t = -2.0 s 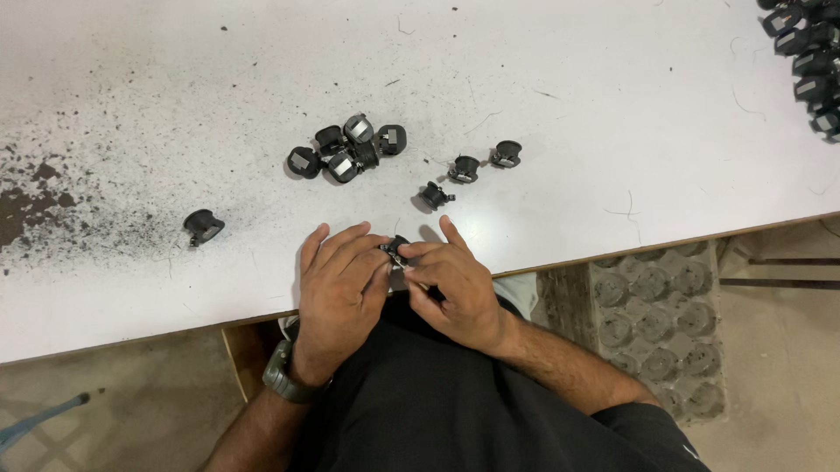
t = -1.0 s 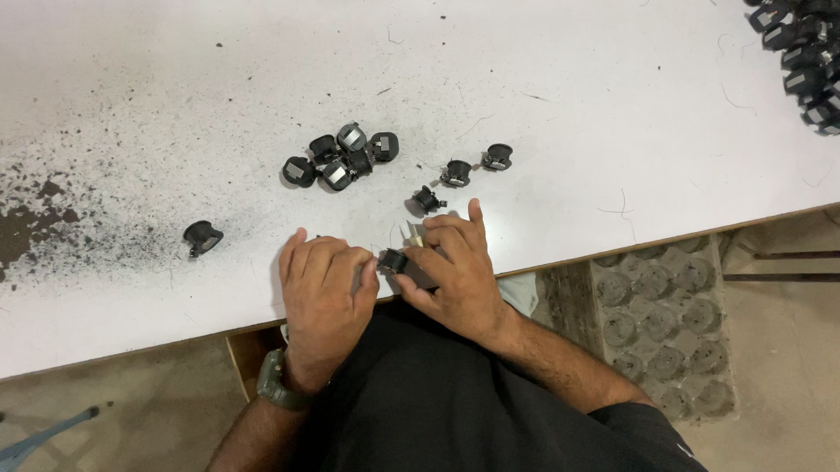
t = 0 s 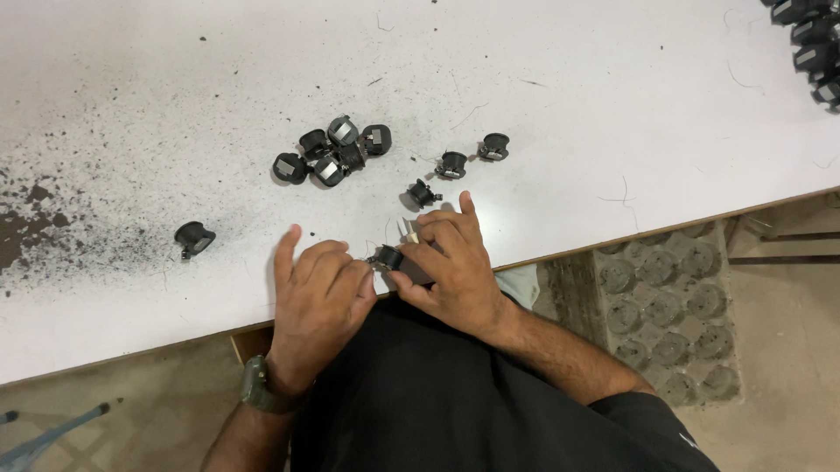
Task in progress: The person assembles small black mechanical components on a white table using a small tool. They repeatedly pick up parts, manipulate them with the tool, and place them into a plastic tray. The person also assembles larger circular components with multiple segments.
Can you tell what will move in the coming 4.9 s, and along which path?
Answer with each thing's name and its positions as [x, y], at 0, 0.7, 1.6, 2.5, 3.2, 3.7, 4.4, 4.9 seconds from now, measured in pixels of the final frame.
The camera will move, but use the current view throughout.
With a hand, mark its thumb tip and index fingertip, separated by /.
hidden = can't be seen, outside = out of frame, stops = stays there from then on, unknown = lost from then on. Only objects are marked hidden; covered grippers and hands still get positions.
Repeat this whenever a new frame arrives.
small thread snips: [408, 235] [405, 240] [402, 264] [397, 277] [405, 237] [416, 230] [426, 218] [427, 227]
black spool-shaped coil: [387, 257] [386, 265] [388, 259] [391, 256] [441, 177] stops
black spool-shaped coil: [328, 169] [328, 169] [328, 169] [328, 169] [351, 251] [397, 258] [399, 248] [404, 247]
left hand: [368, 272]/[364, 268] [376, 281]/[371, 275] [370, 271]/[364, 270] [376, 276]/[370, 273] [343, 266]/[347, 229] [378, 290]/[397, 243] [391, 264]/[392, 238] [387, 283]/[379, 280]
right hand: [395, 278]/[401, 251] [397, 285]/[399, 256] [399, 290]/[394, 280] [402, 285]/[400, 281] [408, 275]/[397, 254] [400, 279]/[415, 246] [418, 273]/[421, 234] [412, 267]/[423, 243]

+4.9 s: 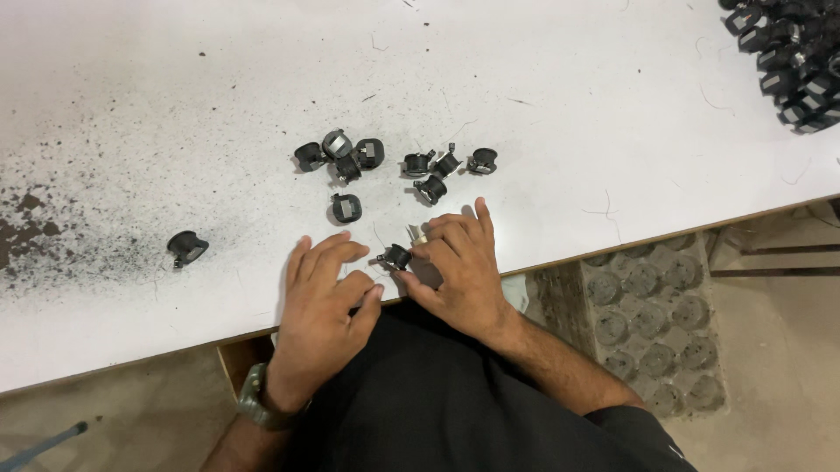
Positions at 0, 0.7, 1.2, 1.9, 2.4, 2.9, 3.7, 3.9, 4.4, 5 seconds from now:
small thread snips: [419, 237] [418, 239] [418, 238] [417, 237] [416, 240] [416, 238] [414, 238] [412, 239] [421, 280] [415, 286]
left hand: [379, 291]/[371, 289] [356, 289]/[349, 298] [407, 274]/[400, 263] [377, 266]/[368, 258] [388, 268]/[381, 261] [377, 278]/[372, 271] [386, 277]/[379, 270] [383, 276]/[379, 268] [381, 275]/[370, 262] [374, 275]/[372, 275]
right hand: [403, 276]/[415, 253] [403, 274]/[417, 254] [406, 272]/[418, 254] [402, 274]/[416, 252] [399, 279]/[416, 257] [400, 276]/[415, 254] [395, 276]/[413, 254] [396, 277]/[411, 255] [412, 285]/[416, 275] [402, 284]/[402, 275]

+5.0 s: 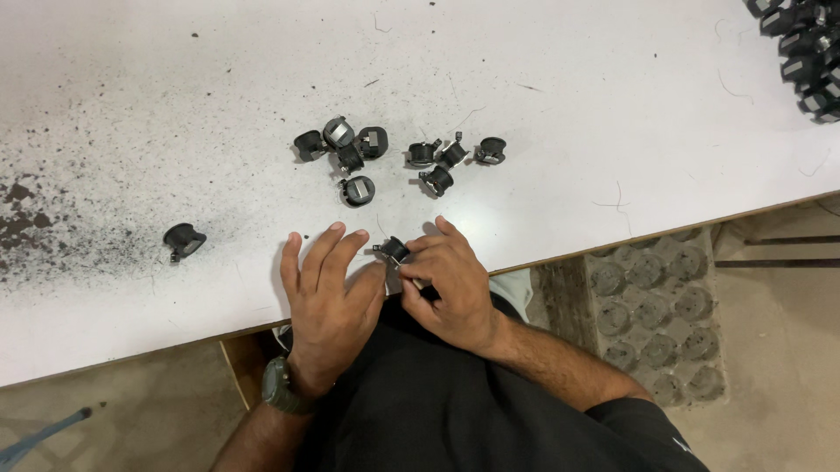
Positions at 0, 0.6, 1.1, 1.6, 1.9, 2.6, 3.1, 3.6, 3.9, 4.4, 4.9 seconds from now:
small thread snips: [420, 282] [416, 285] [407, 279] [418, 220] [410, 228] [410, 232] [406, 234] [402, 281] [409, 285] [444, 214] [409, 226]
black spool-shaped coil: [395, 250] [391, 250] [389, 253] [387, 247] [391, 251] [392, 256] [390, 259] [392, 255] [392, 258] [435, 201] [461, 202]
black spool-shaped coil: [357, 190] [357, 190] [357, 190] [357, 190] [357, 190] [357, 190] [357, 190] [357, 190] [357, 190] [358, 191] [386, 251]
left hand: [377, 270]/[376, 270] [379, 267]/[378, 264] [377, 270]/[378, 263] [374, 264]/[363, 234] [367, 262]/[364, 252] [364, 270]/[365, 260] [372, 264]/[369, 258] [378, 269]/[369, 267] [377, 272]/[368, 270] [373, 223]/[335, 198] [392, 268]/[371, 247]
right hand: [406, 279]/[407, 270] [405, 283]/[409, 280] [399, 281]/[399, 282] [404, 275]/[414, 235] [392, 272]/[401, 241] [393, 277]/[402, 247] [391, 282]/[398, 248] [404, 293]/[404, 284] [402, 287]/[403, 280] [452, 220]/[448, 211] [404, 278]/[400, 240]

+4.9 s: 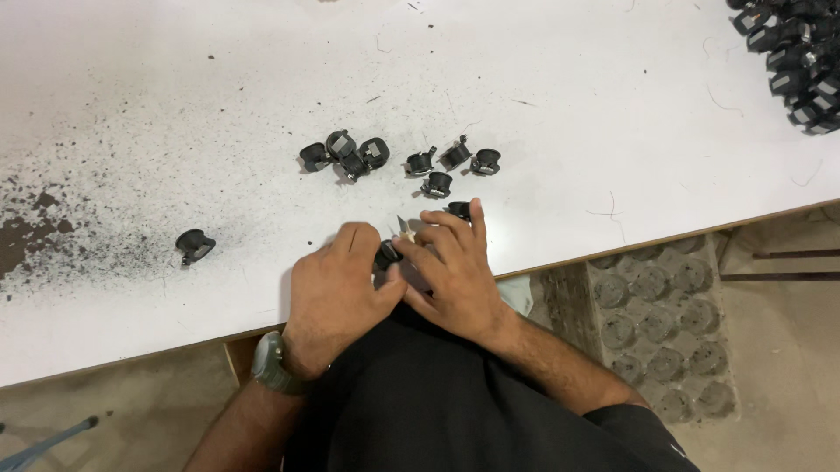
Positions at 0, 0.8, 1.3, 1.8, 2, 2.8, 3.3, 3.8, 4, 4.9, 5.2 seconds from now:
small thread snips: [407, 232] [412, 241] [414, 289] [413, 287] [411, 286] [398, 283] [400, 270] [397, 239] [402, 234] [393, 241] [397, 242]
left hand: [391, 273]/[371, 252] [365, 286]/[364, 272] [377, 278]/[372, 269] [383, 278]/[381, 272] [379, 271]/[376, 261] [372, 276]/[373, 265] [366, 273]/[354, 252] [360, 258]/[358, 251] [358, 278]/[355, 272] [374, 282]/[375, 270] [363, 279]/[361, 278]
right hand: [402, 282]/[398, 245] [393, 278]/[407, 254] [404, 289]/[405, 279] [401, 285]/[403, 279] [401, 284]/[401, 279] [397, 286]/[393, 283] [409, 288]/[394, 279] [389, 284]/[392, 253] [390, 279]/[397, 250] [386, 284]/[393, 256] [390, 287]/[395, 258]

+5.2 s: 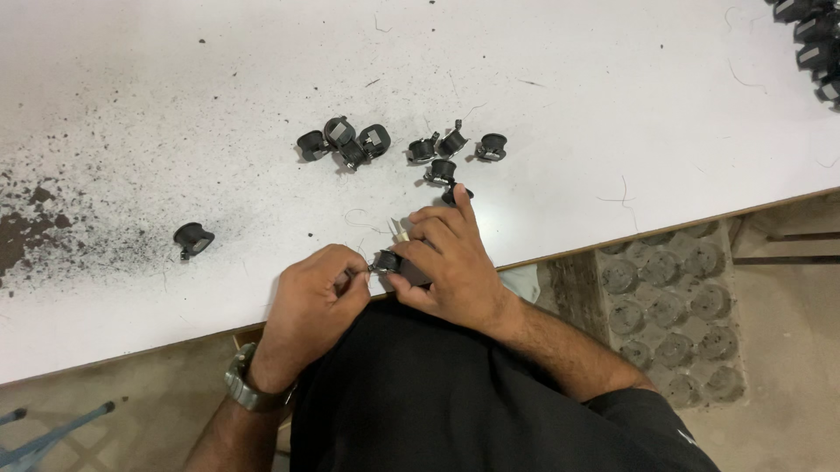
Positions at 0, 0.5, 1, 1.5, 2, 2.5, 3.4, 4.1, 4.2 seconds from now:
small thread snips: [399, 233] [401, 281] [403, 283] [443, 202] [421, 218] [419, 227] [419, 277] stops
black spool-shaped coil: [386, 262] [390, 260] [392, 260] [446, 177] [454, 159] stops
black spool-shaped coil: [374, 139] [374, 139] [374, 139] [374, 142] [397, 234] [403, 251] [397, 248] stops
black spool-shaped coil: [352, 152] [352, 152] [352, 152] [340, 189] [328, 227] [315, 218] stops
left hand: [364, 273]/[362, 271] [371, 276]/[367, 274] [374, 279]/[371, 277] [369, 180]/[365, 127] [412, 243]/[382, 237] [385, 275]/[391, 234] [382, 268]/[378, 253] stops
right hand: [393, 279]/[397, 250] [399, 291]/[395, 279] [398, 290]/[395, 282] [456, 207]/[444, 196] [413, 276]/[419, 239] [412, 271]/[416, 243] [407, 279]/[408, 267] stops

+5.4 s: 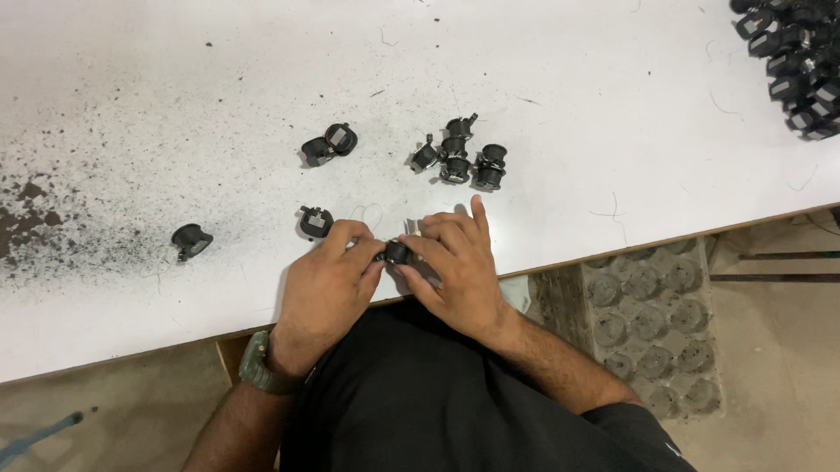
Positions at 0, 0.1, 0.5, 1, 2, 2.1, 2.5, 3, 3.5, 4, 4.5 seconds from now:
small thread snips: [412, 229] [411, 235] [404, 245] [416, 249] [419, 241] [419, 241] [411, 237] [405, 238] [408, 289] [400, 282] [417, 248]
black spool-shaped coil: [396, 252] [397, 259] [393, 273] [404, 280] [399, 264] [398, 264] [394, 262] [389, 266] [392, 264] [393, 264] [447, 214]
black spool-shaped coil: [315, 222] [315, 222] [315, 222] [315, 222] [315, 222] [315, 222] [315, 222] [315, 222] [315, 222] [315, 222] [340, 231]
left hand: [381, 268]/[381, 246] [377, 272]/[377, 256] [359, 271]/[362, 256] [374, 288]/[381, 271] [381, 274]/[380, 260] [379, 276]/[378, 264] [374, 279]/[373, 269] [368, 273]/[364, 267] [374, 279]/[367, 280] [375, 280]/[370, 279] [357, 240]/[341, 217]
right hand: [402, 271]/[402, 238] [404, 278]/[401, 247] [407, 286]/[395, 258] [411, 294]/[406, 265] [402, 285]/[410, 255] [403, 284]/[411, 256] [396, 281]/[405, 252] [397, 288]/[400, 256] [402, 294]/[404, 281] [400, 290]/[397, 283] [420, 276]/[405, 260]

